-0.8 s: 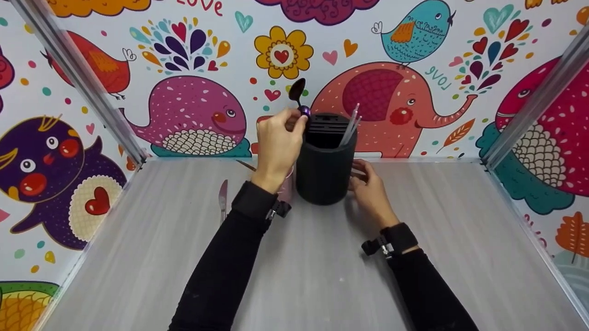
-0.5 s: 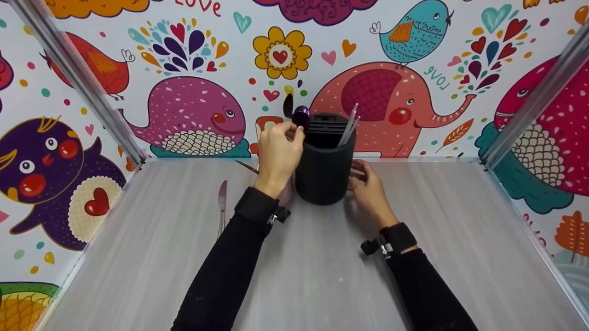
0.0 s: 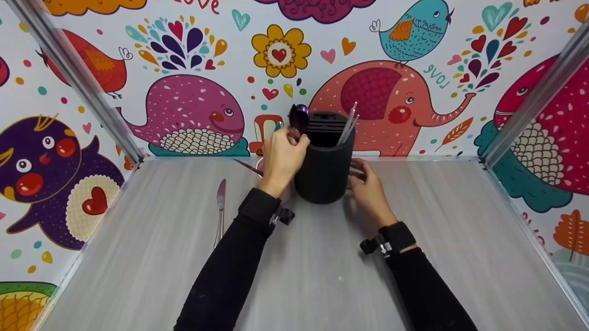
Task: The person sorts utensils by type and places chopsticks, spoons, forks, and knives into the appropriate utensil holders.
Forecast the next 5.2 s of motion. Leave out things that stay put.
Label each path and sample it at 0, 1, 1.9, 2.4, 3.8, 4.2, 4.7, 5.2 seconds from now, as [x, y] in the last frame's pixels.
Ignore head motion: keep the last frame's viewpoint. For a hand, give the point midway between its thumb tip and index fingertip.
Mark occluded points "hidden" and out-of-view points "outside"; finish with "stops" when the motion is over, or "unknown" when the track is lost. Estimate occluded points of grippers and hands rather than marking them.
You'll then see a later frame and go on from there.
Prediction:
silver table knife: [221, 211] [221, 211] [221, 211] [219, 213] [237, 201] [230, 176] [232, 143] [263, 153]
left hand: [302, 142] [294, 169] [220, 224] [218, 225] [238, 207] [233, 185] [243, 155] [268, 163]
right hand: [350, 171] [350, 172] [350, 171] [351, 172] [352, 173] [343, 195] [307, 200] [295, 196]

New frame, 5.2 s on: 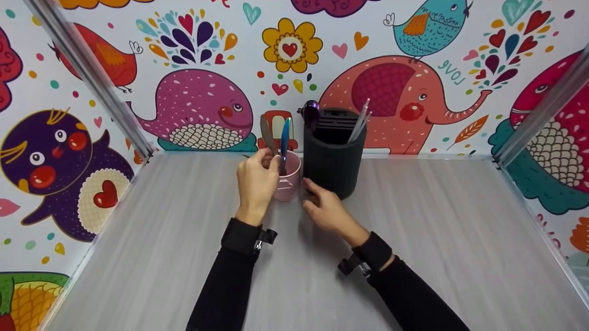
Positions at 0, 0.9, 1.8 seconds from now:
silver table knife: [273, 150] [283, 156] [288, 150]
left hand: [277, 159] [282, 169] [299, 172]

